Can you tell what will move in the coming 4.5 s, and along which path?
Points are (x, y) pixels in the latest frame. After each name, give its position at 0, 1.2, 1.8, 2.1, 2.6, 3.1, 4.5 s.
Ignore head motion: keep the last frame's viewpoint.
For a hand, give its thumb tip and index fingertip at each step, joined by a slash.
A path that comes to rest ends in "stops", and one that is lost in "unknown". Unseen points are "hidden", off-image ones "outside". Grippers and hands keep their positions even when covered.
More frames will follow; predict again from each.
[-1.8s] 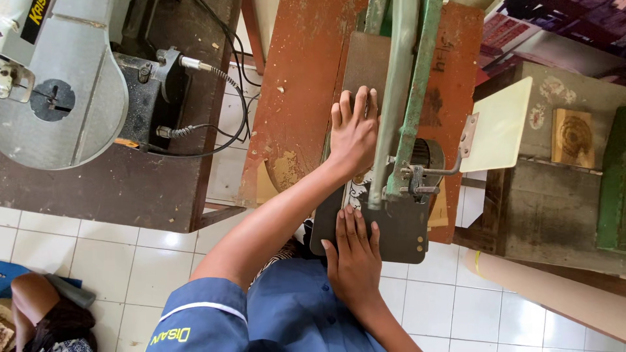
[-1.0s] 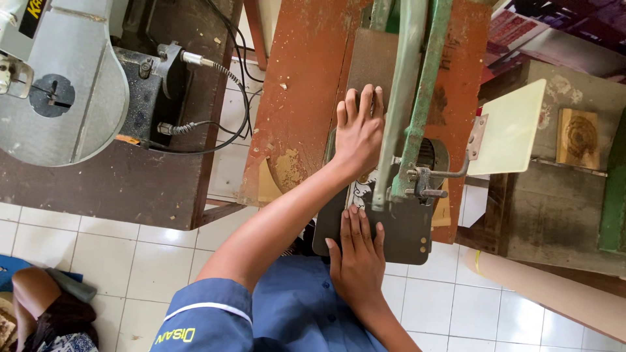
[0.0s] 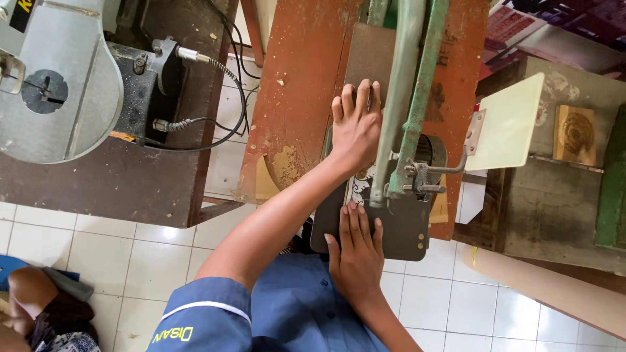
left hand: (372, 118)/(374, 84) (382, 109)/(373, 83) (382, 110)/(374, 85) (381, 109)/(372, 83) stops

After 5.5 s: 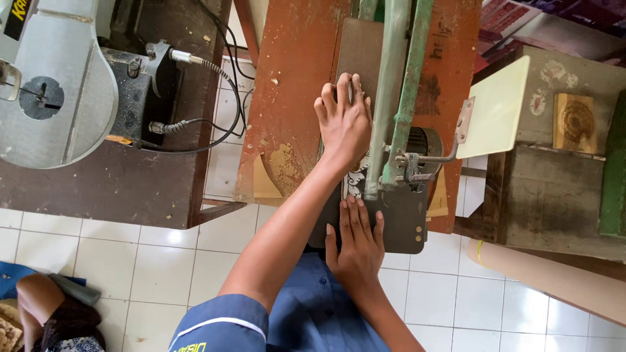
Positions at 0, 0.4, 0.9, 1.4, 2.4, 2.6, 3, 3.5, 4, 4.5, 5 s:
left hand: (367, 100)/(353, 76) (364, 99)/(350, 74) (364, 101)/(351, 77) (361, 102)/(348, 80) (362, 102)/(350, 80) (361, 101)/(348, 79) (361, 100)/(348, 79) (359, 99)/(347, 78) (359, 99)/(346, 78) (356, 99)/(343, 77) (351, 98)/(338, 77)

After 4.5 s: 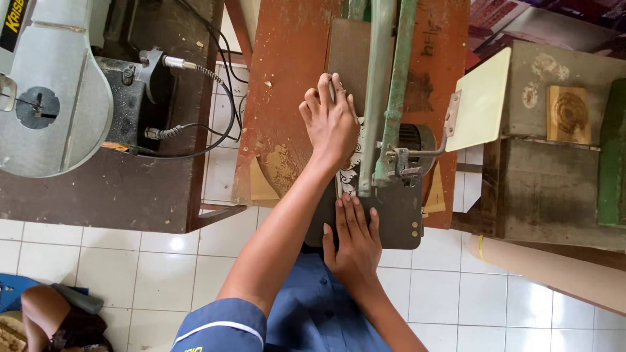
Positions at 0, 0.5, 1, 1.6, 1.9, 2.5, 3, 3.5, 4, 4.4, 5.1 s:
ornamental wooden cutout with white patterned paper: (343, 147) (342, 148) (342, 148) (340, 148) (342, 150) (318, 164) (296, 206) (300, 211) (301, 208) (301, 204) (302, 201)
left hand: (348, 98)/(334, 78) (343, 97)/(329, 78) (341, 97)/(326, 78) (343, 100)/(327, 79) (345, 101)/(329, 79) (305, 127)/(280, 107) (267, 207)/(259, 194) (284, 225)/(274, 210) (285, 218)/(274, 205) (284, 214)/(276, 201) (284, 210)/(276, 199)
right hand: (326, 224)/(338, 199) (326, 224)/(338, 200) (327, 225)/(338, 200) (326, 228)/(335, 202) (326, 231)/(333, 206) (337, 235)/(345, 218) (340, 233)/(347, 211) (343, 233)/(350, 212) (343, 231)/(351, 209) (343, 231)/(352, 208) (343, 228)/(352, 204)

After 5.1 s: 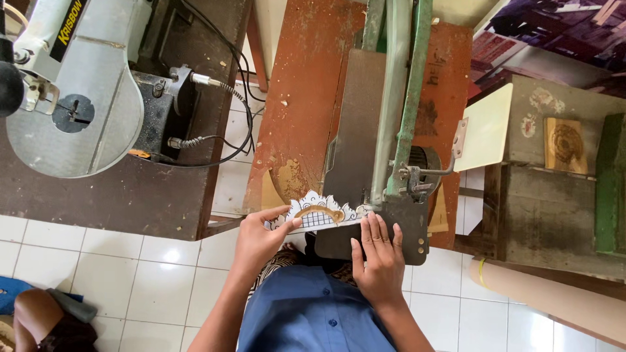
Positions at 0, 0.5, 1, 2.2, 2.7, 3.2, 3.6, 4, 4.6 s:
ornamental wooden cutout with white patterned paper: (316, 213) (315, 212) (316, 215) (318, 223) (320, 227) (320, 229) (320, 226) (319, 225) (317, 222)
left hand: (300, 221)/(291, 210) (300, 218)/(291, 209) (300, 221)/(290, 213) (302, 232)/(291, 223) (305, 238)/(293, 229) (306, 240)/(294, 231) (304, 238)/(294, 227) (304, 235)/(294, 225) (302, 230)/(293, 219)

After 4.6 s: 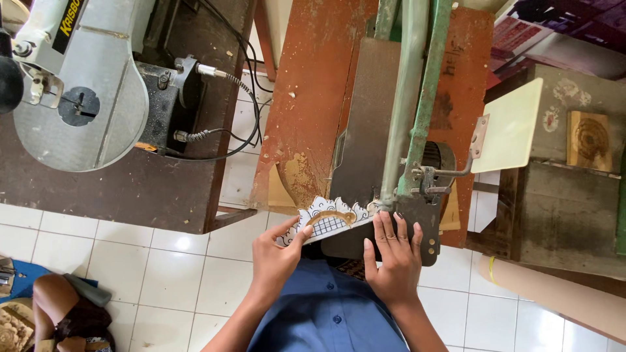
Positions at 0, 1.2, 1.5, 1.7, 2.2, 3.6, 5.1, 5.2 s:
ornamental wooden cutout with white patterned paper: (325, 220) (322, 199) (323, 196) (322, 199) (322, 205) (256, 261) (310, 253) (308, 249)
left hand: (309, 228)/(300, 216) (308, 199)/(299, 190) (308, 194)/(299, 184) (307, 199)/(298, 191) (306, 208)/(295, 200) (215, 274)/(204, 255) (290, 268)/(278, 261) (290, 261)/(279, 253)
right hand: (369, 241)/(376, 217) (361, 241)/(369, 216) (359, 243)/(368, 217) (358, 244)/(368, 218) (355, 248)/(368, 221) (403, 279)/(405, 262) (424, 251)/(423, 241) (416, 251)/(417, 244)

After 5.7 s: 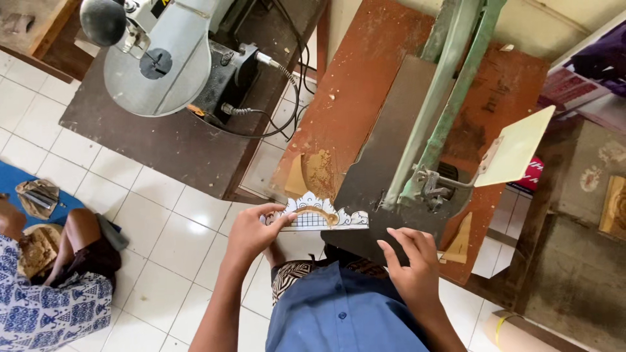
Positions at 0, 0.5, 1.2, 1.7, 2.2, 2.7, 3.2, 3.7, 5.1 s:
ornamental wooden cutout with white patterned paper: (312, 215) (323, 227) (328, 221) (333, 231) (337, 233) (337, 234) (337, 233) (339, 236) (343, 236)
left hand: (295, 216)/(286, 211) (306, 233)/(294, 232) (311, 226)/(301, 227) (318, 240)/(304, 243) (321, 241)/(309, 250) (324, 245)/(309, 253) (324, 244)/(311, 252) (328, 250)/(317, 259) (331, 247)/(320, 263)
right hand: (382, 242)/(389, 230) (378, 234)/(386, 218) (376, 229)/(383, 215) (369, 238)/(388, 216) (365, 240)/(380, 222) (362, 239)/(379, 222) (365, 236)/(378, 219) (372, 234)/(381, 217) (370, 235)/(386, 215)

